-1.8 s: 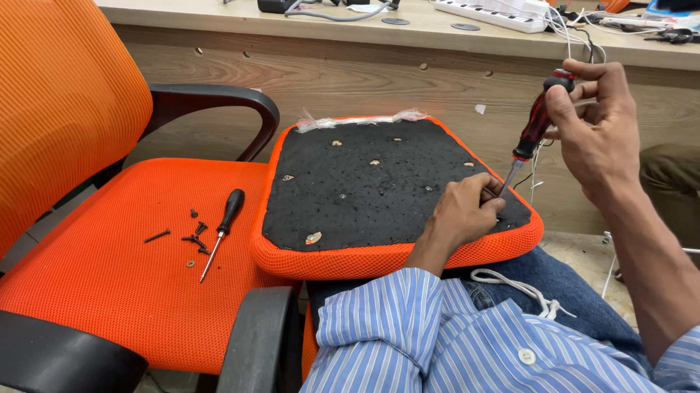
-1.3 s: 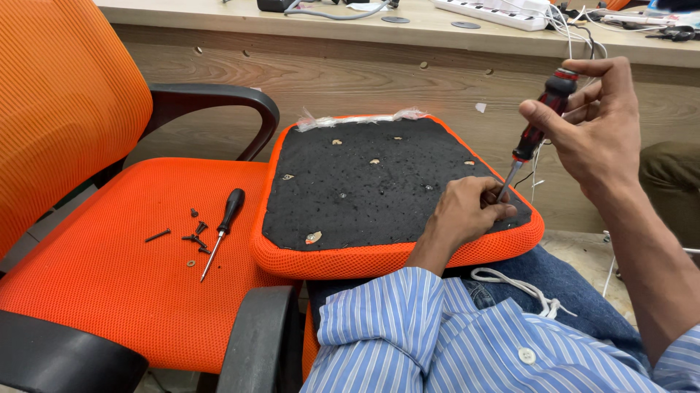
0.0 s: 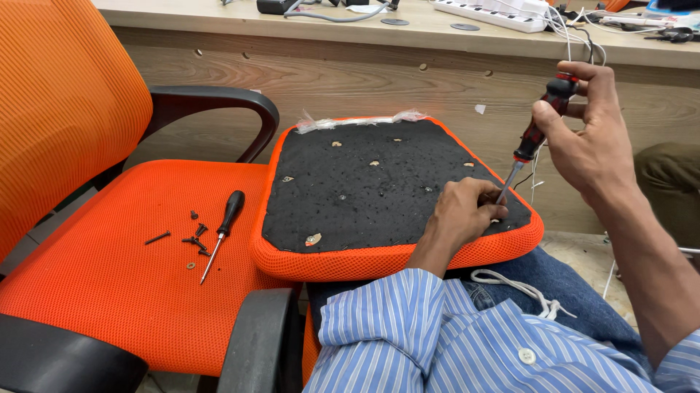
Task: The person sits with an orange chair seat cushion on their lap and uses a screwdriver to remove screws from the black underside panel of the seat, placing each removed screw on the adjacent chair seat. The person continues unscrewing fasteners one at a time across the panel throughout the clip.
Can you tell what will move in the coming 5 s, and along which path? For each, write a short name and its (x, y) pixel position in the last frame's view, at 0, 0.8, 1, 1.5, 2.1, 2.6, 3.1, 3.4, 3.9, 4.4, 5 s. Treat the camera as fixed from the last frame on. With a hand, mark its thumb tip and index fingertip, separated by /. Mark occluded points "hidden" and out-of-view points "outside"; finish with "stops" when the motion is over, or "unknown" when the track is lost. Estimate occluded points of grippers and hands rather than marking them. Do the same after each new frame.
red and black screwdriver: (535, 132) (529, 132) (525, 134) (526, 133) (534, 136) (533, 138) (526, 135) (533, 139) (534, 140) (522, 138) (528, 137)
right hand: (537, 108)/(564, 67) (556, 102)/(565, 62) (546, 105)/(555, 64) (546, 106)/(560, 63) (527, 118)/(567, 67) (551, 113)/(570, 75) (553, 105)/(559, 70) (553, 100)/(569, 72) (549, 99)/(572, 76) (539, 100)/(547, 71) (566, 97)/(561, 73)

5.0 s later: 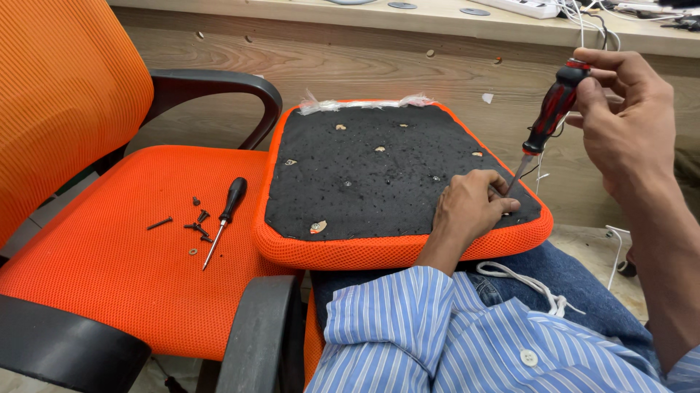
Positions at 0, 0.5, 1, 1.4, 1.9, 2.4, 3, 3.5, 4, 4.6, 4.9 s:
left hand: (516, 207)/(505, 193) (510, 199)/(503, 193) (509, 207)/(504, 196) (502, 202)/(504, 193) (507, 205)/(501, 196) (497, 199)/(503, 196) (502, 201)/(501, 197) (510, 206)/(501, 199) (495, 200)/(504, 194) (501, 203)/(501, 196) (495, 204)/(502, 197)
right hand: (586, 85)/(582, 59) (573, 95)/(594, 59) (549, 106)/(583, 66) (561, 100)/(571, 53) (577, 86)/(576, 52) (560, 101)/(580, 53) (561, 95)/(574, 50) (566, 91)/(584, 48) (572, 92)/(584, 52) (557, 97)/(579, 53) (538, 107)/(571, 59)

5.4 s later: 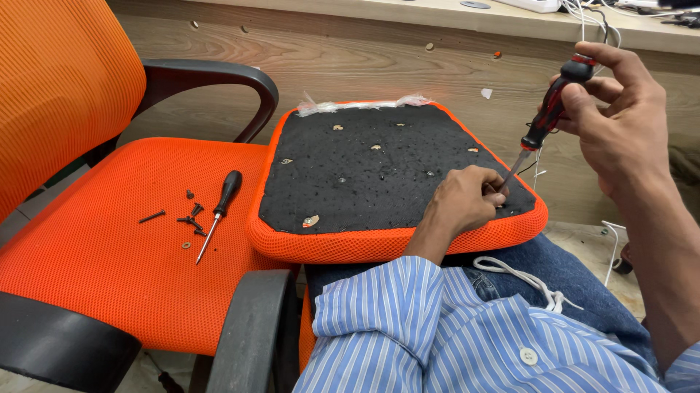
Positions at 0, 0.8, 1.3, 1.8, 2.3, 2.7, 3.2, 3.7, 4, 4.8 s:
right hand: (569, 91)/(579, 50) (566, 96)/(579, 52) (549, 102)/(576, 56) (546, 105)/(596, 63) (566, 111)/(595, 60) (545, 108)/(580, 62) (552, 101)/(595, 64) (554, 106)/(587, 48) (547, 107)/(565, 51) (550, 107)/(573, 52)

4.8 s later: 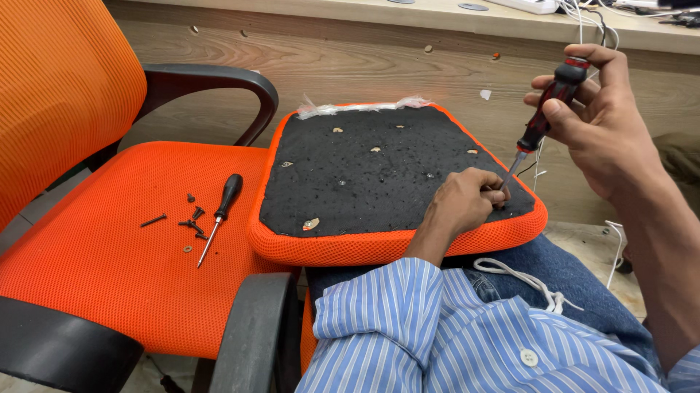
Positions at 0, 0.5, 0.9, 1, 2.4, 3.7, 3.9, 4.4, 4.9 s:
red and black screwdriver: (538, 124) (542, 127) (542, 128) (543, 127) (537, 131) (502, 120) (478, 121) (418, 142) (372, 166)
orange seat cushion with black underside: (388, 182) (388, 182) (388, 182) (388, 182) (388, 182) (388, 182) (388, 182) (388, 182) (377, 194)
left hand: (502, 193)/(506, 194) (505, 198)/(502, 187) (508, 199)/(502, 189) (507, 200)/(501, 190) (503, 207)/(498, 202) (470, 188)/(475, 186) (440, 177)/(441, 173) (380, 178)/(383, 175) (328, 192)/(328, 185)
right hand: (546, 109)/(569, 55) (551, 111)/(583, 63) (548, 110)/(579, 66) (547, 108)/(578, 65) (546, 112)/(563, 56) (499, 106)/(521, 87) (482, 107)/(501, 93) (427, 132)/(428, 131) (389, 164)/(397, 160)

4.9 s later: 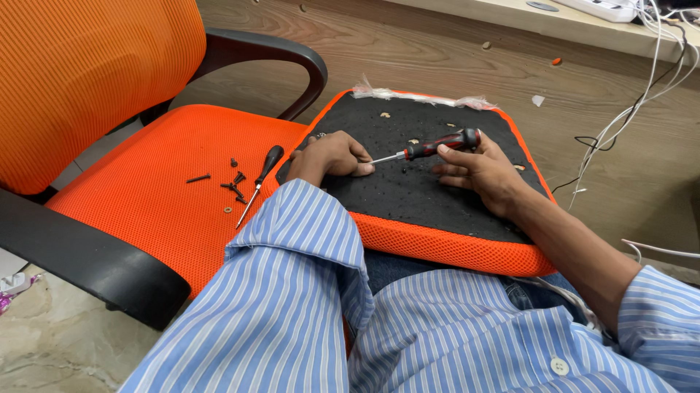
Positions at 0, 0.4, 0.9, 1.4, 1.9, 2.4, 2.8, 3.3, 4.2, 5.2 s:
red and black screwdriver: (424, 150) (399, 161) (421, 176) (400, 173) (314, 163) (275, 164) (269, 166) (268, 176) (282, 170) (370, 127)
orange seat cushion with black underside: (418, 180) (431, 183) (437, 181) (439, 183) (427, 184) (422, 186) (422, 183) (418, 184) (423, 187) (438, 187)
left hand: (375, 170)/(373, 164) (351, 163)/(350, 156) (361, 175)/(360, 172) (342, 174)/(342, 163) (263, 170)/(262, 163) (219, 183)/(220, 168) (237, 201)/(217, 181) (246, 205)/(212, 189) (251, 189)/(249, 189) (317, 117)/(316, 117)
right hand: (443, 149)/(450, 146) (426, 172)/(435, 162) (457, 176)/(452, 190) (428, 184)/(434, 178) (337, 171)/(347, 153) (299, 170)/(302, 157) (279, 173)/(288, 161) (274, 174)/(285, 163) (304, 152)/(306, 151) (416, 105)/(407, 134)

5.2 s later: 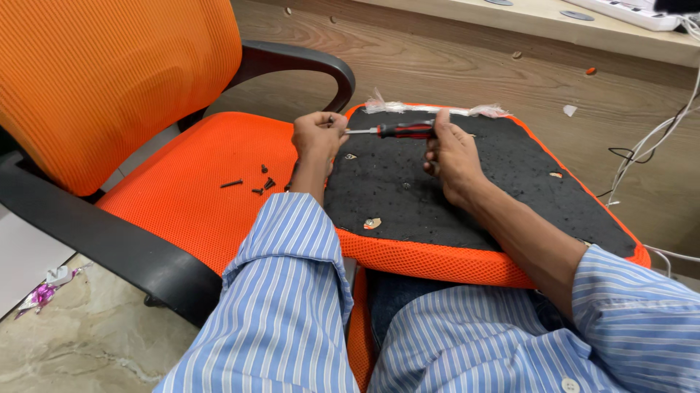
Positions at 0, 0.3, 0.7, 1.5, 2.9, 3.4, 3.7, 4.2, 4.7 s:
red and black screwdriver: (398, 131) (491, 126) (553, 154) (562, 195) (647, 162) (681, 134) (683, 141) (672, 135) (678, 127)
small black screw: (330, 121) (425, 113) (472, 140) (477, 173) hidden (566, 164) (566, 176) (559, 171) (567, 171)
left hand: (345, 121)/(345, 121) (439, 114)/(436, 115) (485, 142)/(480, 142) (493, 176)/(489, 173) (561, 148)/(558, 154) (572, 171)/(565, 161) (565, 180)/(565, 169) (560, 177)/(560, 170) (568, 178)/(568, 169)
right hand: (444, 110)/(434, 138) (542, 97)/(514, 114) (585, 106)/(587, 128) (565, 174)/(568, 182) outside outside outside outside outside

